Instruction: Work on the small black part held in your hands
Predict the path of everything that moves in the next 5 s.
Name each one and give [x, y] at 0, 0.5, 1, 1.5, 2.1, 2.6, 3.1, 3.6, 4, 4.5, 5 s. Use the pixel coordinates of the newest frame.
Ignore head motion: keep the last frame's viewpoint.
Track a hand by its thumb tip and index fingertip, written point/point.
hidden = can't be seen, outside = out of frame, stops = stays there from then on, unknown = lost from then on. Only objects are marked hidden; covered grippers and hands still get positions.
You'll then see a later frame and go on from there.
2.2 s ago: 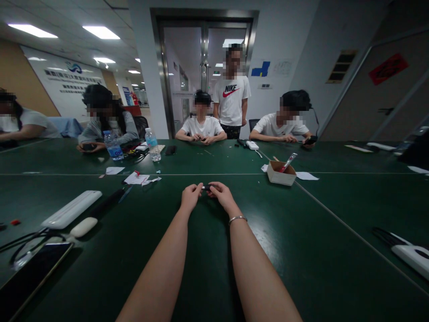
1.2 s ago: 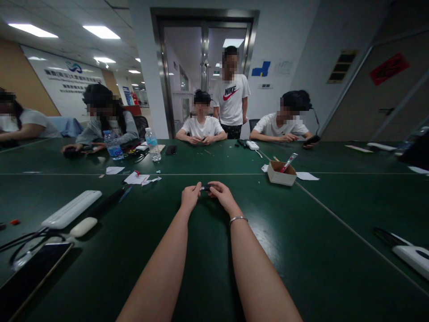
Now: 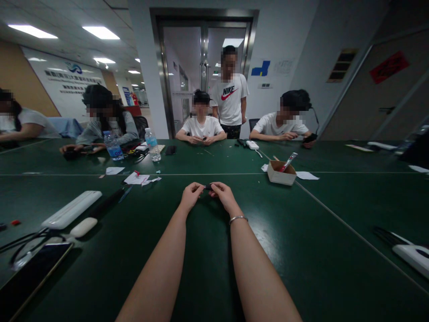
left hand: [204, 187]/[203, 189] [205, 189]/[204, 184] [204, 185]/[203, 183] [204, 187]/[204, 185] [205, 188]/[202, 180] [203, 186]/[203, 182] [204, 186]/[204, 184] [203, 185]/[203, 182] stops

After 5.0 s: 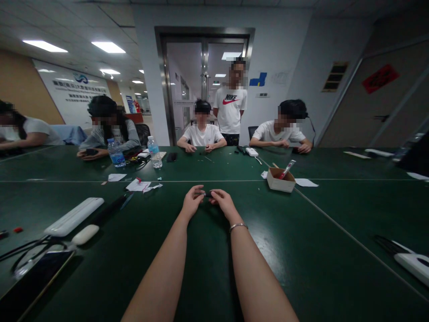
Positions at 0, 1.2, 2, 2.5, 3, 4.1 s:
left hand: [205, 195]/[203, 187] [206, 195]/[204, 188] [205, 193]/[205, 194] [206, 194]/[205, 192] [201, 191]/[202, 195] [204, 191]/[203, 196]

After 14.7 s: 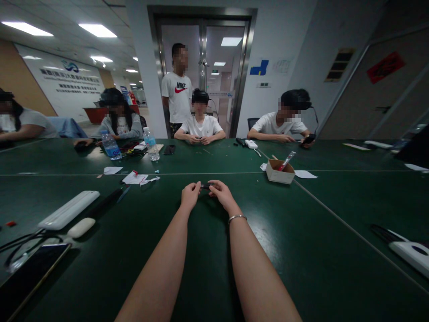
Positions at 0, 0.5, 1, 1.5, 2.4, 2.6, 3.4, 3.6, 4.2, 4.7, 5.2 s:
left hand: [200, 182]/[201, 191] [200, 183]/[201, 191] [201, 183]/[201, 191] [201, 183]/[201, 191] [203, 184]/[202, 182] stops

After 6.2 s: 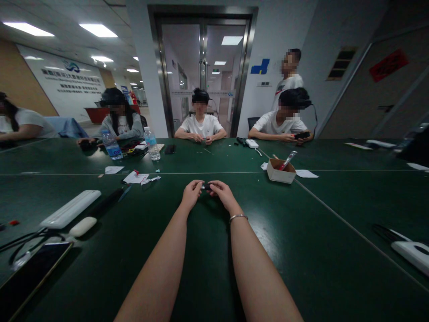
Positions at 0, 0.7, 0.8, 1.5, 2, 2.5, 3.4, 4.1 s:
left hand: [202, 183]/[204, 183] [203, 184]/[203, 181] [202, 183]/[205, 183] [203, 186]/[202, 180] [204, 185]/[205, 184] [202, 183]/[202, 189] [195, 180]/[198, 189] [199, 181]/[201, 191]

